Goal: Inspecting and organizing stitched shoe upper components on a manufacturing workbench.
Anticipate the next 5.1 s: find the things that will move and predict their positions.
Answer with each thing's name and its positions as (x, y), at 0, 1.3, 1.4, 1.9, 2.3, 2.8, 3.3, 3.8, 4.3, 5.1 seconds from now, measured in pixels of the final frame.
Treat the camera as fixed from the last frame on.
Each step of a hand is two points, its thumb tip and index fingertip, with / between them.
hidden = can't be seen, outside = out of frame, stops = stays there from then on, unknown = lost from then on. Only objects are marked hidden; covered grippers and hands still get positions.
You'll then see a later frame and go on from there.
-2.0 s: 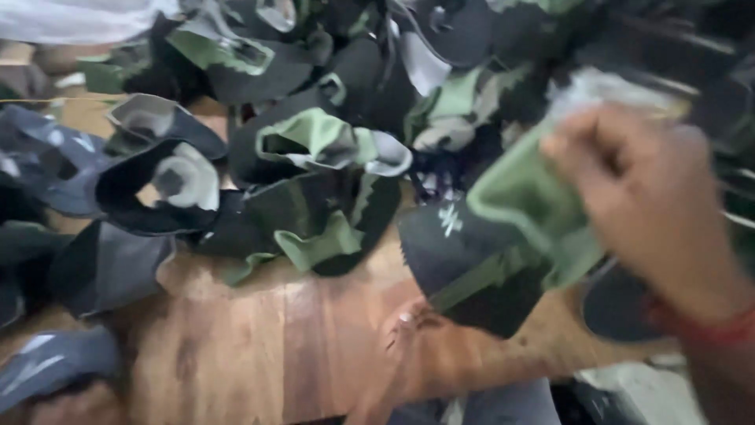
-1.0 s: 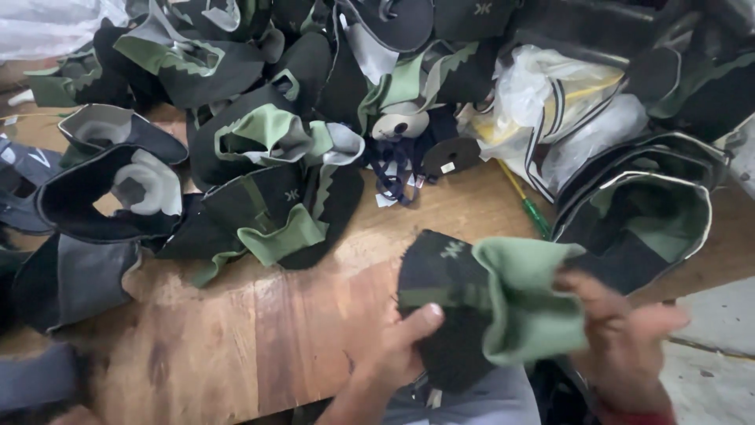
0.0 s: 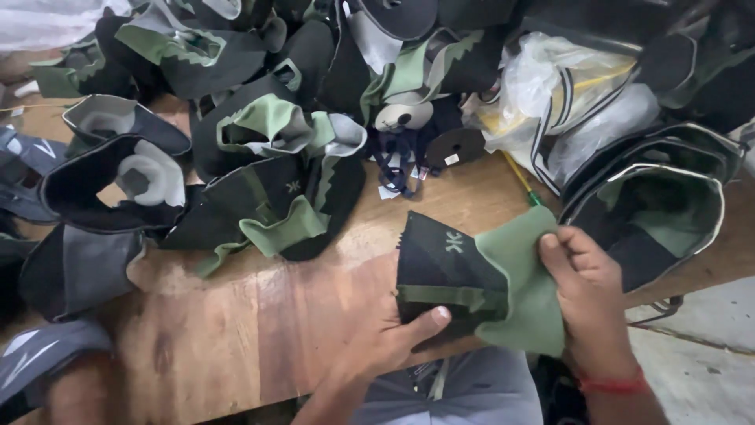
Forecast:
black shoe upper with green lining: (478, 283) (437, 216) (437, 215) (419, 218) (434, 201) (449, 229) (449, 238) (464, 240) (423, 205) (445, 224)
left hand: (441, 314)/(459, 297) (417, 265)/(418, 250) (419, 266)/(419, 252) (431, 263)/(429, 245) (433, 266)/(427, 241) (437, 262)/(433, 259) (441, 277)/(434, 268) (424, 256)/(423, 245) (403, 246)/(410, 242) (423, 250)/(422, 238)
right hand: (547, 236)/(533, 235) (440, 245)/(447, 237) (441, 242)/(450, 235) (415, 246)/(414, 243) (434, 228)/(436, 221) (452, 249)/(453, 249) (449, 254)/(435, 238) (447, 269)/(442, 256) (446, 270)/(435, 237) (460, 257)/(462, 251)

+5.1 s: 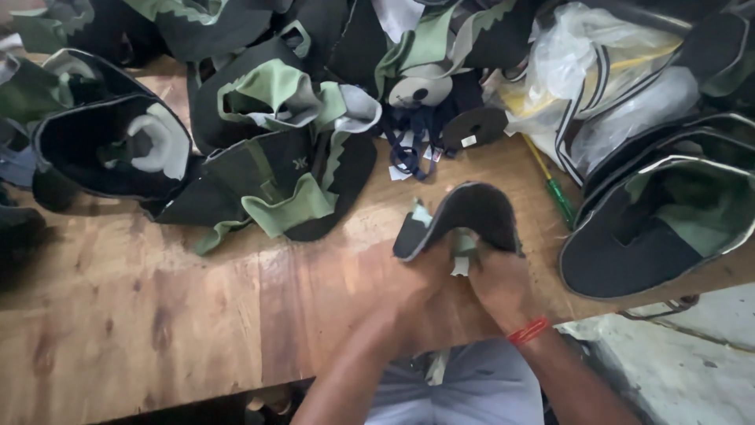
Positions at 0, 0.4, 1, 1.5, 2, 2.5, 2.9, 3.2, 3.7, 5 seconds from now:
black shoe upper with green lining: (458, 218) (458, 221) (451, 214) (461, 253) (459, 240) (470, 242) (409, 239) (403, 229) (413, 244) (427, 234)
left hand: (433, 244)/(432, 231) (436, 248)/(441, 231) (445, 236)/(443, 235) (449, 261)/(449, 250) (427, 273)/(429, 264) (439, 257)/(441, 249) (415, 252)/(417, 247) (421, 253)/(422, 247) (429, 251)/(429, 226) (424, 241)/(432, 222)
right hand: (472, 253)/(475, 247) (474, 259)/(471, 238) (471, 266)/(462, 245) (472, 288)/(466, 247) (477, 278)/(467, 255) (453, 264)/(437, 231) (440, 273)/(436, 243) (446, 251)/(441, 236) (454, 261)/(446, 247) (462, 258)/(465, 247)

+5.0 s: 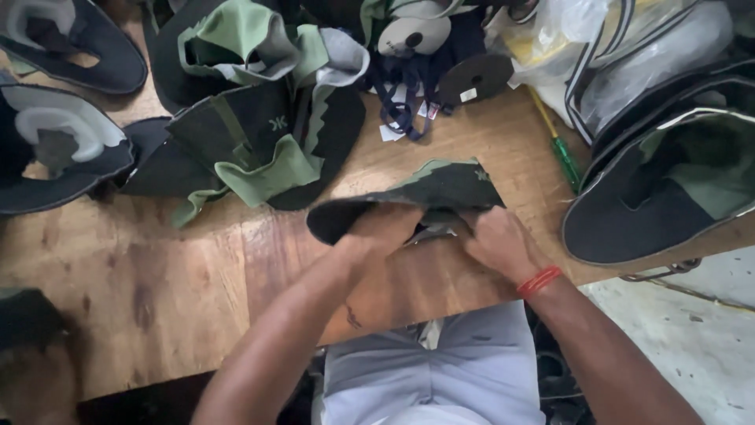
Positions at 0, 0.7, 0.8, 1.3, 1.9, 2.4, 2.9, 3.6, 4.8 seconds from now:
black shoe upper with green lining: (419, 201) (416, 213) (420, 213) (418, 212) (422, 212) (420, 210) (398, 225) (468, 205) (466, 196)
left hand: (416, 209)/(424, 188) (409, 227)/(409, 210) (411, 231)/(411, 200) (412, 229)/(416, 201) (421, 258)/(424, 233) (443, 273)/(442, 231) (445, 257)/(444, 229) (415, 219)/(412, 209) (414, 225)/(404, 222)
right hand: (456, 227)/(459, 215) (451, 252)/(454, 242) (449, 258)/(449, 239) (437, 271)/(438, 231) (452, 222)/(455, 215) (452, 221)/(449, 215) (463, 209)/(440, 174) (451, 223)/(440, 200) (447, 204)/(443, 183)

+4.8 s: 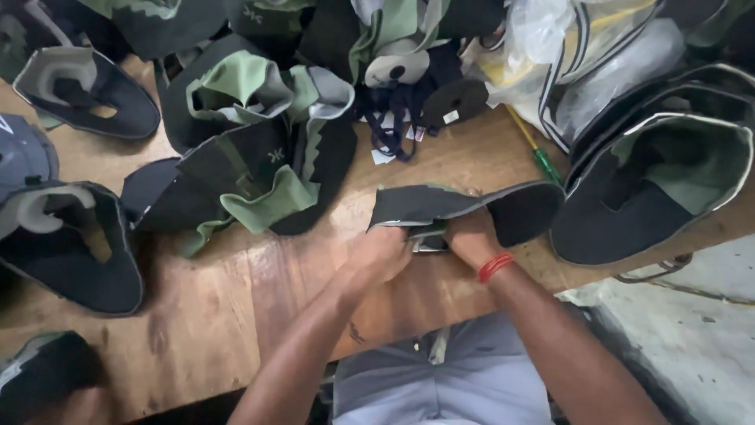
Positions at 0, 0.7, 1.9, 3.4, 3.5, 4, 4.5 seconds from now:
black shoe upper with green lining: (462, 210) (469, 215) (473, 220) (460, 224) (424, 221) (464, 205) (476, 238)
left hand: (414, 238)/(405, 235) (423, 246)/(423, 238) (434, 271)/(438, 252) (421, 267)/(420, 262) (396, 253)/(397, 251) (405, 297)/(410, 286) (439, 289)/(417, 275)
right hand: (445, 218)/(441, 199) (461, 218)/(448, 195) (478, 242)/(452, 209) (421, 268)/(413, 245) (431, 262)/(418, 235) (426, 280)/(416, 251) (479, 267)/(468, 231)

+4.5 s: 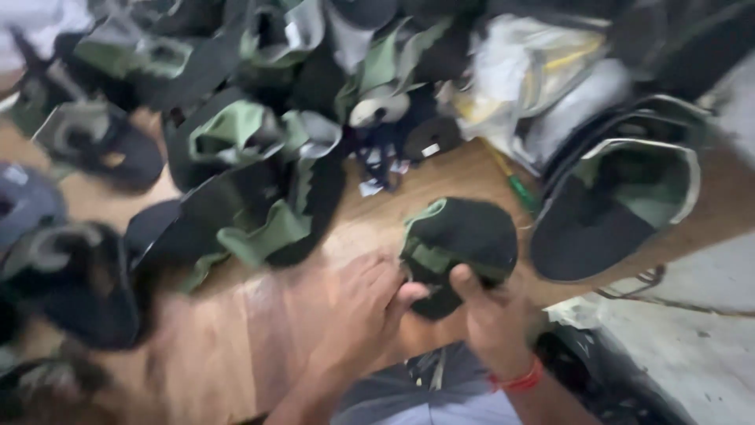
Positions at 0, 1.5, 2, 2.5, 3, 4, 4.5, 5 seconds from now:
black shoe upper with green lining: (460, 250) (382, 210) stops
blue-gray shoe upper: hidden hidden (487, 137) (487, 137) (487, 132) (344, 303) (339, 303) (312, 297)
right hand: (456, 266)/(446, 237) outside (496, 302)/(488, 293) (462, 289)/(460, 278) (503, 213)/(501, 200) (408, 244)/(379, 262) (406, 248)/(385, 256) (397, 277)/(377, 266)

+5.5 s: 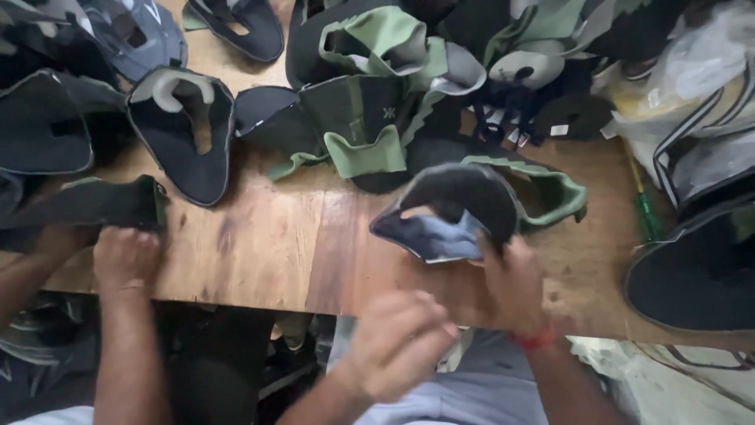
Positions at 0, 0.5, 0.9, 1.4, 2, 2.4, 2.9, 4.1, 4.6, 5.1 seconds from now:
blue-gray shoe upper: (446, 215) (433, 238) (430, 238) (429, 232) (448, 218) (443, 227) (441, 229) (440, 215) (433, 213) (449, 235)
left hand: (441, 310)/(446, 287) (431, 272)/(439, 245) (417, 279)/(435, 251) (429, 273)/(434, 250) (402, 274)/(396, 274) (392, 291)/(393, 281) (398, 304)/(387, 291) (401, 256)/(405, 211) (406, 239)/(411, 217) (402, 279)/(408, 257)
right hand: (476, 238)/(483, 234) (458, 252)/(459, 254) (466, 240)/(473, 273) (433, 266)/(422, 246) (469, 246)/(440, 230) (457, 254)/(440, 240) (446, 249)/(431, 229) (431, 246)/(428, 235) (443, 244)/(432, 227) (465, 256)/(438, 234)

